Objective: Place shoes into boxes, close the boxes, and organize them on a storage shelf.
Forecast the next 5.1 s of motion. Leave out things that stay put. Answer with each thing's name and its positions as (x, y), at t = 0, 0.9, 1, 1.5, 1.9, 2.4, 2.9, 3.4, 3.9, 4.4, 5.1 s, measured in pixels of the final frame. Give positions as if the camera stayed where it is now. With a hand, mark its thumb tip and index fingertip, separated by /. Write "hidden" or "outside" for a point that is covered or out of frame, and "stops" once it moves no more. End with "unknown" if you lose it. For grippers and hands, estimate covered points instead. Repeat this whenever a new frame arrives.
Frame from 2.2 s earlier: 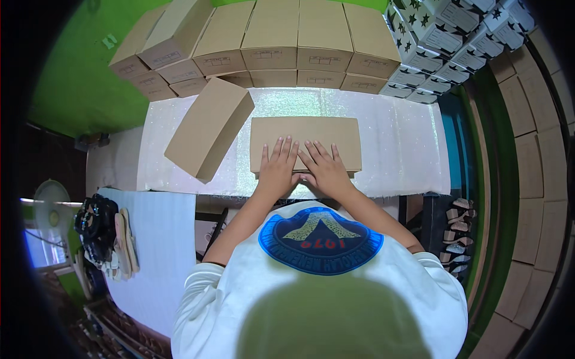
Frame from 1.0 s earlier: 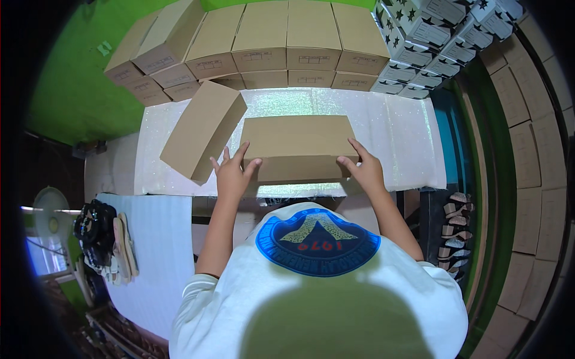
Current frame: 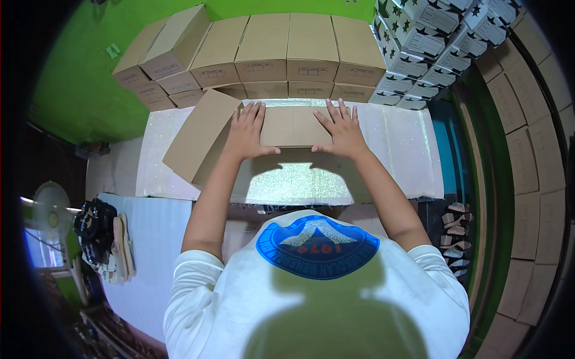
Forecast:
brown cardboard shoebox: (294, 127) (296, 146) (298, 153) (318, 209) (351, 274) (400, 346) outside outside hidden hidden hidden
left hand: (279, 150)/(262, 105) (256, 172)/(260, 132) (259, 181)/(261, 144) (275, 233)/(282, 209) (297, 288)/(313, 286) (343, 349)/outside outside outside unknown
right hand: (313, 151)/(315, 112) (330, 167)/(315, 139) (333, 176)/(318, 150) (354, 232)/(347, 217) (376, 289)/(378, 287) (416, 342)/(417, 354) outside outside unknown

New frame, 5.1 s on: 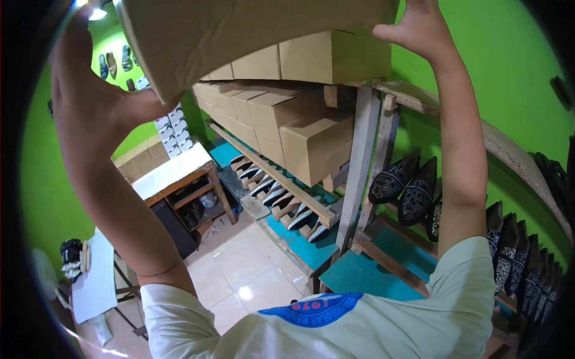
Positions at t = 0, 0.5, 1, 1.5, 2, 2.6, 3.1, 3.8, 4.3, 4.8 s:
brown cardboard shoebox: (247, 27) (204, 6) outside outside outside outside outside hidden hidden hidden
right hand: (379, 21)/outside (315, 24)/(351, 5) (339, 17)/(370, 3) outside outside outside outside (231, 87)/(236, 55) (205, 208)/(201, 187) (184, 223)/(176, 211)

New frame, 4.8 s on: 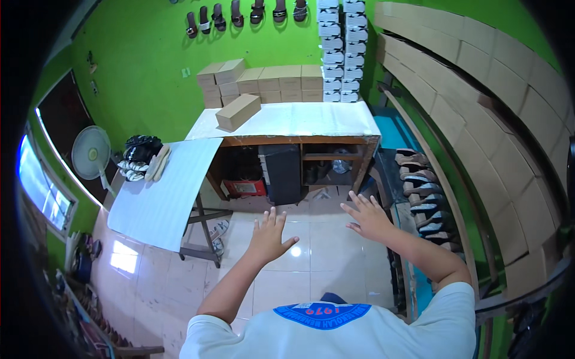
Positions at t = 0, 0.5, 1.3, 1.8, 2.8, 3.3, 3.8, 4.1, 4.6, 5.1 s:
brown cardboard shoebox: (238, 112) (238, 112) (237, 108) (242, 111) (266, 115) (267, 119) (272, 117) (273, 123) (269, 111) (270, 109)
left hand: (297, 240)/(282, 212) (270, 187)/(258, 170) (230, 122)/(223, 119) (236, 125)/(227, 123) (263, 124)/(262, 116) (250, 124)/(242, 121) (253, 130)/(248, 122) (252, 137)/(248, 130) (248, 121)/(244, 120) (250, 114)/(242, 110)
right hand: (348, 226)/(344, 204) (310, 169)/(311, 152) (257, 123)/(259, 112) (252, 123)/(256, 117) (263, 125)/(263, 119) (283, 122)/(297, 121) (291, 130)/(301, 118) (293, 138)/(302, 129) (292, 119)/(299, 115) (292, 114)/(301, 107)

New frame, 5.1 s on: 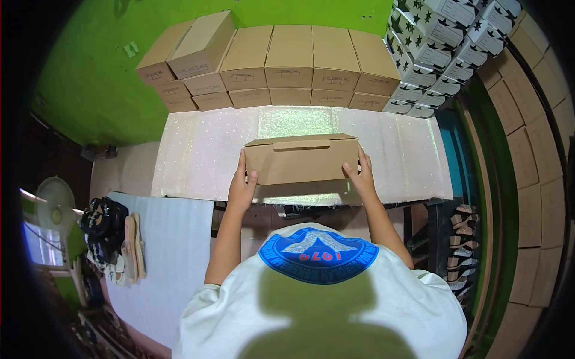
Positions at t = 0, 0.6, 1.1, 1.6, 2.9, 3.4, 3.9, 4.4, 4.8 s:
left hand: (258, 169)/(239, 150) (253, 180)/(244, 171) (260, 153)/(247, 137) (262, 160)/(261, 138) (248, 170)/(242, 150) (253, 164)/(248, 145) (266, 192)/(260, 175) (268, 196)/(269, 189) (270, 192)/(269, 189)
right hand: (343, 164)/(357, 143) (346, 177)/(355, 163) (343, 151)/(352, 131) (331, 156)/(337, 135) (340, 167)/(344, 142) (337, 165)/(343, 143) (331, 195)/(330, 179) (327, 195)/(326, 187) (327, 191)/(329, 189)

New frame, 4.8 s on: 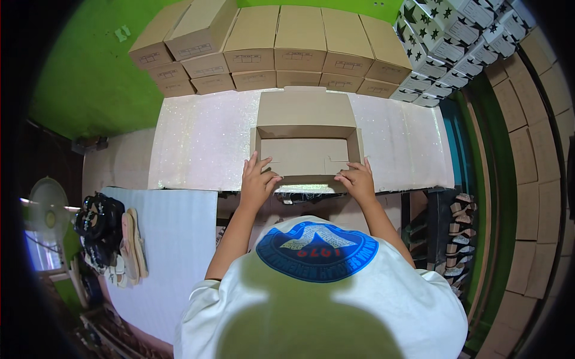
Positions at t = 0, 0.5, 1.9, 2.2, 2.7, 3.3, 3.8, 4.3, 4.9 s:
left hand: (278, 179)/(277, 177) (276, 178)/(276, 175) (244, 307)/(238, 293) (225, 321)/(218, 309) (235, 336)/(230, 327) unknown
right hand: (337, 178)/(338, 176) (342, 177)/(339, 173) (270, 308)/(266, 297) (248, 323)/(241, 313) (259, 332)/(254, 323) (234, 326)/(231, 317) (146, 280)/(140, 267) (113, 220)/(122, 194) (114, 226)/(117, 198)

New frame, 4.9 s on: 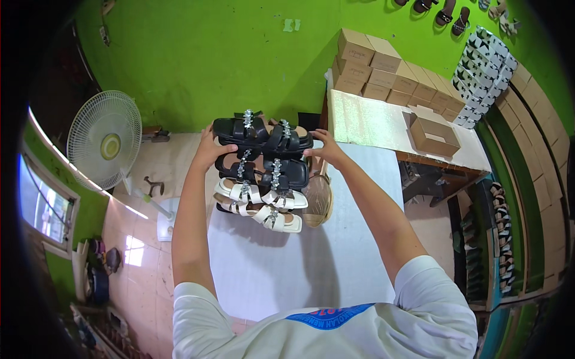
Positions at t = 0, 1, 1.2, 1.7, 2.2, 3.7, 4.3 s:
pair of black jeweled sandals: (262, 135) (485, 209) (486, 204) (480, 171) (461, 145) (432, 140) (433, 139)
left hand: (236, 149)/(224, 125) (469, 225)/(479, 185) (469, 217)/(480, 183) (466, 143)/(467, 153) (445, 125)/(441, 131) (417, 145)/(408, 122) (420, 148)/(410, 131)
right hand: (303, 155)/(310, 133) (484, 230)/(499, 207) (486, 227)/(499, 206) (481, 197)/(490, 178) (470, 166)/(476, 148) (444, 151)/(445, 135) (446, 155)/(447, 142)

